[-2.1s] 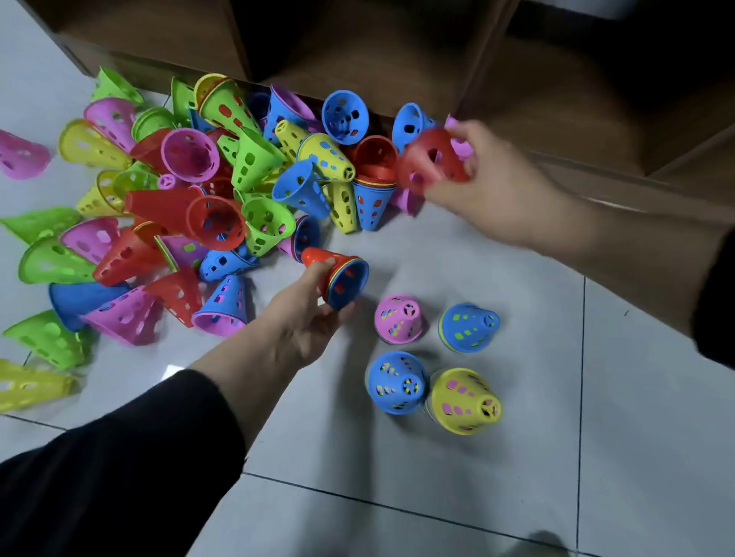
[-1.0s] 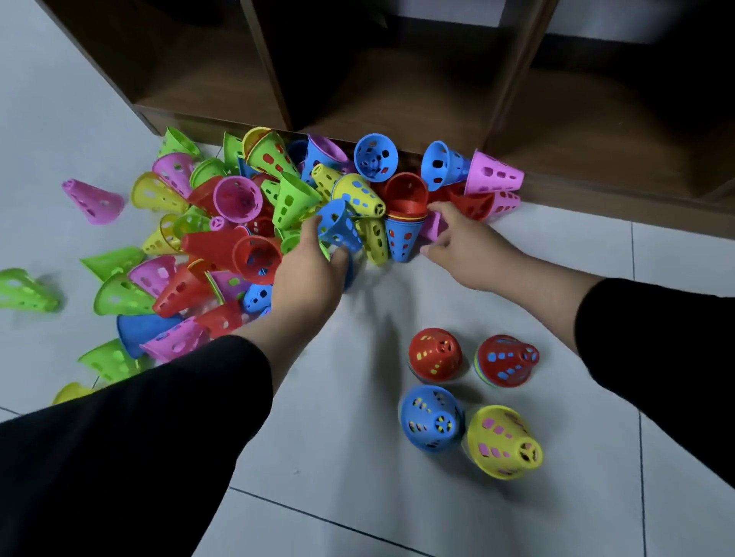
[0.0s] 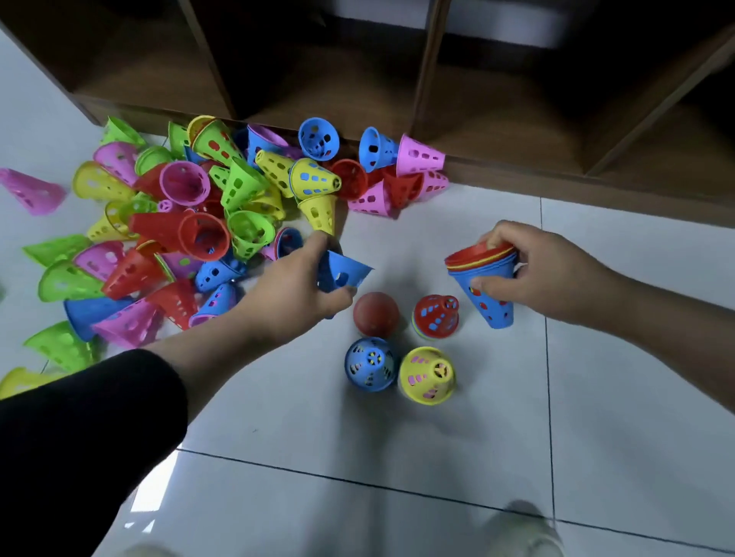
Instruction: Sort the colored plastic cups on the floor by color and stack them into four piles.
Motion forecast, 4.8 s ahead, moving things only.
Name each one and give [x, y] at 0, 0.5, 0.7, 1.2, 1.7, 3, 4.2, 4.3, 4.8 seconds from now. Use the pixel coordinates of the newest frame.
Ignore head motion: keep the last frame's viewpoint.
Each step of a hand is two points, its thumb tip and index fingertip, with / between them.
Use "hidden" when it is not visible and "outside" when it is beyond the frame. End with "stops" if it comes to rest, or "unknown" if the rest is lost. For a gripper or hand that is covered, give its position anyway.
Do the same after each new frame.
blue perforated cup: [341, 271] [383, 307] [386, 313] [376, 311] [376, 311] [376, 311] hidden hidden hidden
blue cup stack with red inside: [486, 281] [446, 308] [428, 310] [434, 310] [434, 310] [434, 310] hidden hidden hidden
pink cup stack with blue inside: [285, 243] [285, 243] [285, 243] [285, 243] [288, 238] [351, 295] [376, 310] stops
yellow perforated cup: [319, 214] [319, 214] [319, 214] [319, 214] [317, 216] [470, 300] [436, 312] stops
yellow cup stack with blue inside: [314, 179] [314, 179] [314, 179] [314, 179] [314, 179] [314, 179] [314, 179] [323, 205] [315, 210]
green perforated cup: [249, 233] [249, 233] [249, 233] [249, 233] [249, 233] [249, 233] [249, 233] [278, 235] [284, 251]
left hand: [355, 287]/[340, 258] [382, 310]/[409, 257] [387, 312]/[402, 255] [280, 274]/[268, 240] [271, 246]/[278, 242] [358, 318]/[365, 265] [275, 250]/[273, 210] [274, 254]/[276, 221] [292, 267]/[275, 246]
right hand: [472, 286]/[487, 266] [453, 328]/[441, 284] [432, 318]/[417, 271] [373, 237]/[376, 216] [319, 224]/[315, 186] [465, 320]/[453, 253] [349, 231]/[338, 184] [336, 226]/[322, 181] [336, 224]/[318, 192]

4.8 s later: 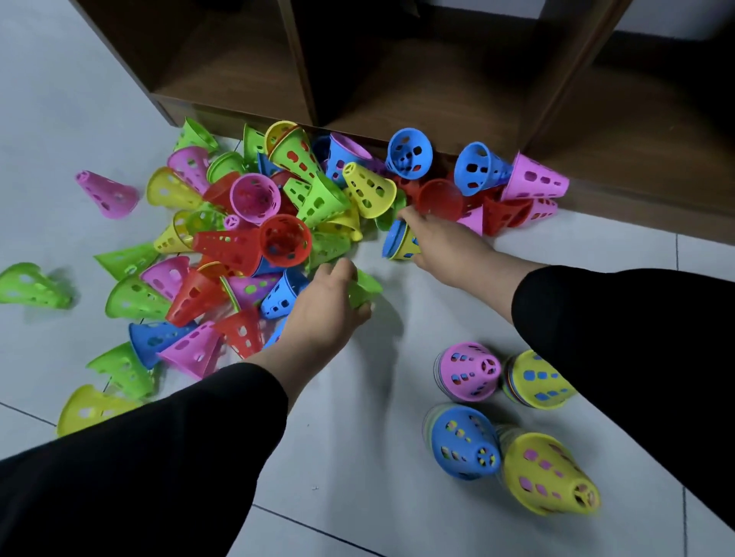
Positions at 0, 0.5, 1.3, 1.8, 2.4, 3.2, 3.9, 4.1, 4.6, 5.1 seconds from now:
yellow cup stack with blue inside: [401, 240] [408, 247] [561, 403] [552, 398] [542, 392] [542, 392] [542, 392] hidden hidden hidden
green perforated cup: [363, 288] [375, 304] [475, 379] [471, 380] [471, 380] [471, 380] [471, 380] hidden hidden hidden
blue perforated cup: [283, 295] [283, 295] [283, 295] [283, 295] [295, 299] [217, 302] [481, 380] [483, 380] [456, 384] hidden
blue cup stack with pink inside: [277, 333] [277, 333] [277, 333] [277, 333] [275, 354] [260, 368] [618, 428] [592, 437] [510, 483] [510, 483]
left hand: [370, 306]/[352, 280] [392, 320]/[363, 260] [495, 393]/[503, 315] [232, 382]/[225, 343] [274, 301]/[300, 272] [233, 291]/[206, 293] [473, 398]/[502, 332] [471, 379]/[522, 322] [424, 369]/[426, 312] [166, 378]/[154, 351]
right hand: [420, 255]/[403, 217] [413, 265]/[414, 218] [552, 404]/[545, 345] [289, 365]/[312, 328] [256, 339]/[302, 343] [265, 362]/[275, 373] [596, 393]/[628, 367] [570, 412]/[594, 371] [542, 341]/[542, 323] [212, 354]/[253, 317]

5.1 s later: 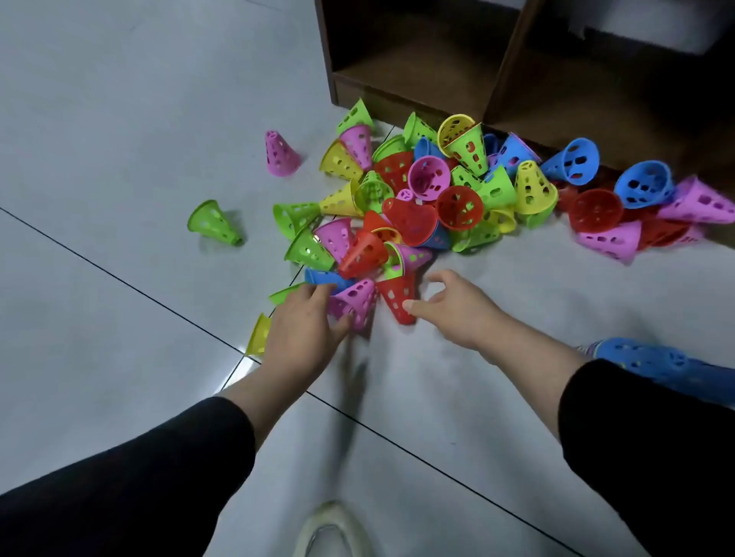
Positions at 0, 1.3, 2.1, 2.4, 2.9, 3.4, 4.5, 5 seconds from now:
pink perforated cup: [354, 302] [498, 234] [635, 370] stops
red perforated cup: [399, 296] [583, 244] [705, 392] stops
yellow perforated cup: [260, 334] [260, 334] [260, 334] [260, 334] [287, 332] [215, 273] [273, 299] [352, 304]
green perforated cup: [285, 296] [285, 296] [285, 296] [285, 296] [285, 296] [285, 296] [294, 303] [353, 319]
red perforated cup: [363, 254] [363, 254] [363, 254] [363, 254] [363, 254] [359, 309] [389, 263] [407, 274]
pink cup stack with green inside: [404, 260] [404, 260] [404, 260] [404, 260] [404, 260] [404, 260] [398, 284] [442, 274]
left hand: [349, 317]/[335, 292] [530, 248]/[515, 227] [630, 354]/[608, 308] [364, 295]/[352, 281] [279, 316]/[264, 326] [202, 269]/[212, 285] [300, 301]/[282, 317] [365, 329]/[350, 319]
right hand: [402, 303]/[425, 280] [576, 275]/[602, 277] [723, 352]/outside [479, 294]/[483, 274] [369, 292]/[380, 278] [350, 299]/[369, 303] [391, 291]/[399, 272] [391, 303]/[419, 300]

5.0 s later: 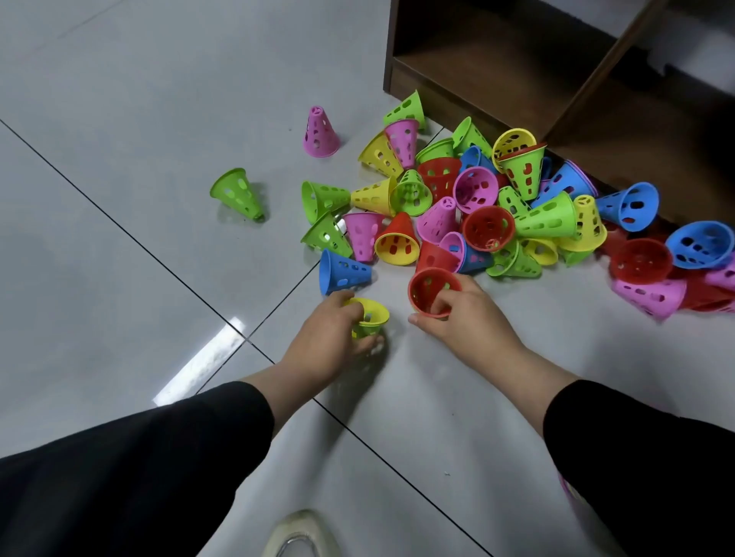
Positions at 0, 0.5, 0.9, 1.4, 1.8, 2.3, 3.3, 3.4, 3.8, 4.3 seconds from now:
yellow perforated cup: [369, 311] [467, 281] hidden hidden hidden hidden hidden hidden hidden hidden
green perforated cup: [366, 326] [455, 303] outside [687, 446] [685, 442] [660, 440] stops
red perforated cup: [434, 292] [579, 269] outside hidden hidden hidden hidden hidden hidden hidden
pink cup stack with green inside: [475, 301] [561, 305] outside outside outside outside stops
blue perforated cup: [342, 272] [342, 272] [342, 272] [342, 272] [342, 272] [342, 272] [365, 289] [372, 288] [445, 270] outside
blue cup stack with pink inside: [465, 254] [465, 254] [465, 254] [465, 254] [465, 254] [465, 254] [460, 263] [462, 269] [509, 262] outside
left hand: [377, 340]/[363, 325] [489, 314]/[450, 273] outside [685, 443]/[714, 410] [690, 447]/[718, 408] [538, 349]/[534, 312] [381, 305]/[358, 285] [392, 301]/[368, 283] [474, 274]/[456, 270] outside
right hand: [411, 318]/[440, 320] [544, 301]/[591, 316] outside outside outside [709, 370]/[703, 341] [498, 284]/[478, 268] [501, 285]/[482, 273] [540, 290]/[538, 289] outside

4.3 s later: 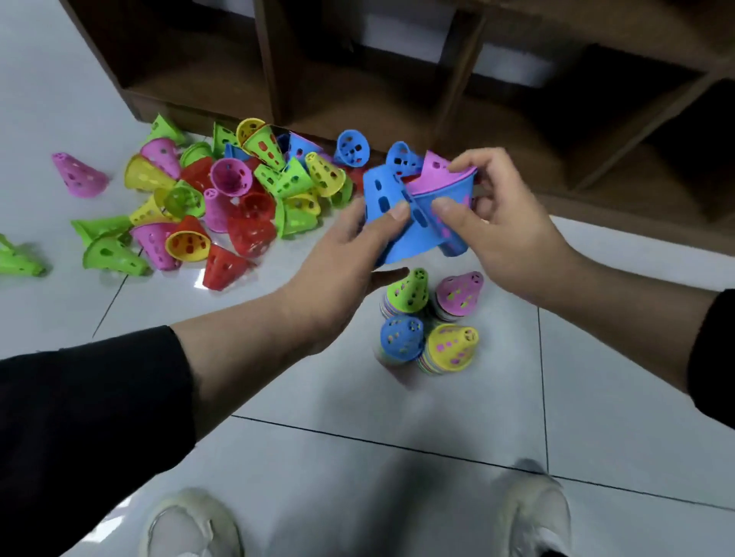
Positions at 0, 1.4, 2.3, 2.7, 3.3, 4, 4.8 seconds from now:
blue perforated cup: [396, 216] [408, 343] [408, 343] [408, 343] hidden hidden hidden
blue cup stack with pink inside: [446, 207] [454, 346] [454, 346] [454, 346] hidden hidden hidden
red perforated cup: [225, 268] [230, 266] [266, 247] [395, 318] [402, 332] stops
red perforated cup: [250, 235] [235, 227] [358, 194] [492, 311] [452, 340] stops
red cup stack with yellow inside: [188, 240] [188, 240] [188, 240] [188, 240] [188, 240] [215, 232] [294, 202]
green perforated cup: [294, 221] [294, 221] [294, 221] [294, 221] [294, 221] [288, 219] [412, 176]
left hand: [405, 211]/[413, 202] [221, 269]/[207, 238] [277, 250]/[246, 239] [395, 339]/[405, 282] [339, 288]/[333, 267] [193, 236]/[208, 222] [313, 218]/[284, 193]
right hand: [436, 199]/[447, 170] [276, 232]/[227, 212] [334, 190]/[354, 177] [479, 334]/[464, 285] [401, 291]/[403, 278] [317, 229]/[282, 213] [406, 200]/[402, 140]

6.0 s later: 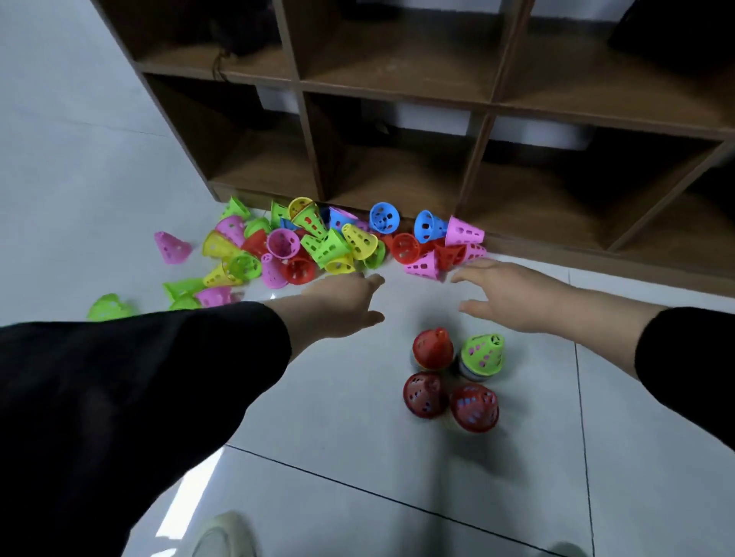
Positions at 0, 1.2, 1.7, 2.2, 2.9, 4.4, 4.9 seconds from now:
pink perforated cup: [215, 296] [232, 296] [232, 283] [313, 291] [433, 393] [421, 379] [421, 379]
green perforated cup: [331, 247] [344, 236] [331, 242] [409, 248] [496, 385] hidden hidden
green perforated cup: [185, 303] [185, 303] [185, 303] [185, 303] [185, 303] [184, 336] [223, 303]
green perforated cup: [312, 245] [312, 245] [312, 245] [312, 245] [312, 245] [307, 260] [307, 262]
left hand: [382, 313]/[380, 272] [234, 292]/[220, 293] [243, 275]/[226, 288] [330, 298]/[310, 268] [434, 396]/[442, 371] [157, 356]/[169, 334] [234, 304]/[217, 301]
right hand: [458, 306]/[449, 277] [329, 238]/[357, 228] [337, 235]/[343, 236] [403, 229]/[399, 238] [488, 396]/[484, 357] [308, 274]/[310, 246] [304, 271]/[308, 248]

